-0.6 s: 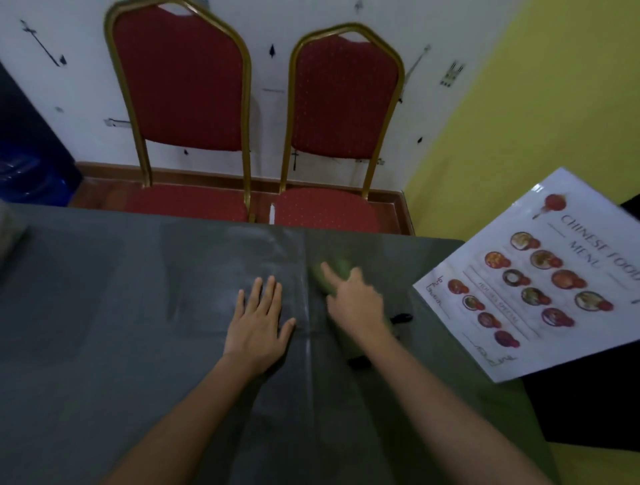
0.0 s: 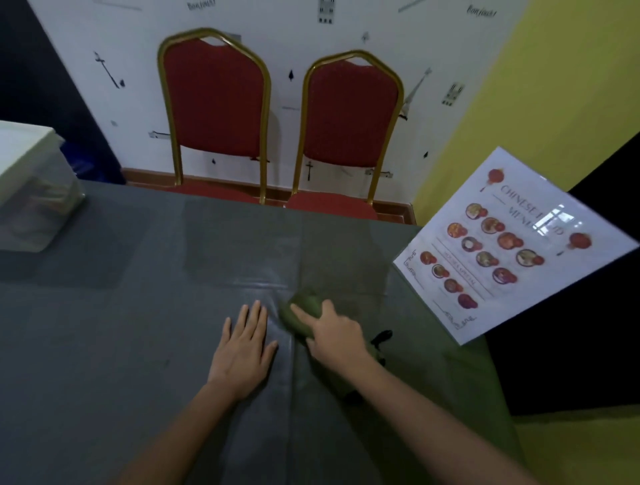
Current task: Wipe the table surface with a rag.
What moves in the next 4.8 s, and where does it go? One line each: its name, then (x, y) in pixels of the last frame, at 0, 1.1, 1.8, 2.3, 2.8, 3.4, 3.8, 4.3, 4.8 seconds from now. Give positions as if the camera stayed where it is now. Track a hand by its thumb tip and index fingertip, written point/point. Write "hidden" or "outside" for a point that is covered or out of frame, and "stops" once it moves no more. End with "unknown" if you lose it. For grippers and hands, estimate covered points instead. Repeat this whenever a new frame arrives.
green rag: (328, 340) (409, 440) (486, 453) outside outside outside (361, 436) (332, 387) (296, 348)
left hand: (281, 338)/(263, 304) (338, 388)/(328, 345) (348, 390)/(335, 346) (330, 408)/(320, 362) (313, 425)/(311, 379) (222, 418)/(213, 374) (156, 449)/(150, 395) (150, 452)/(141, 397) (152, 477)/(132, 418)
right hand: (308, 333)/(294, 301) (385, 427)/(374, 380) (466, 426)/(466, 382) outside/(404, 431) outside/(381, 446) outside/(289, 436) (347, 418)/(352, 372) (315, 375)/(300, 337) (282, 343)/(256, 316)

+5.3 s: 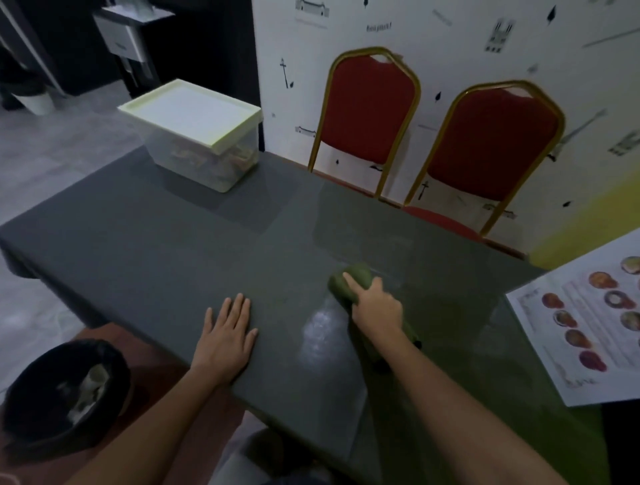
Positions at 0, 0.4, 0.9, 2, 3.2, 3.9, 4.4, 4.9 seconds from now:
green rag: (368, 308) (326, 284) (287, 305) (271, 298) (361, 448) (523, 463) outside (502, 471)
left hand: (255, 328)/(245, 296) (260, 258)/(253, 238) (262, 228)/(259, 214) (255, 231)/(256, 216) (350, 357)/(346, 381) (503, 382)/(472, 388) (477, 468)/(503, 432) (439, 355)/(449, 317)
right hand: (355, 298)/(340, 270) (320, 286)/(300, 266) (280, 335)/(256, 313) (266, 316)/(248, 288) (352, 436)/(367, 371) outside (500, 484)/(542, 464) (509, 359)/(524, 350)

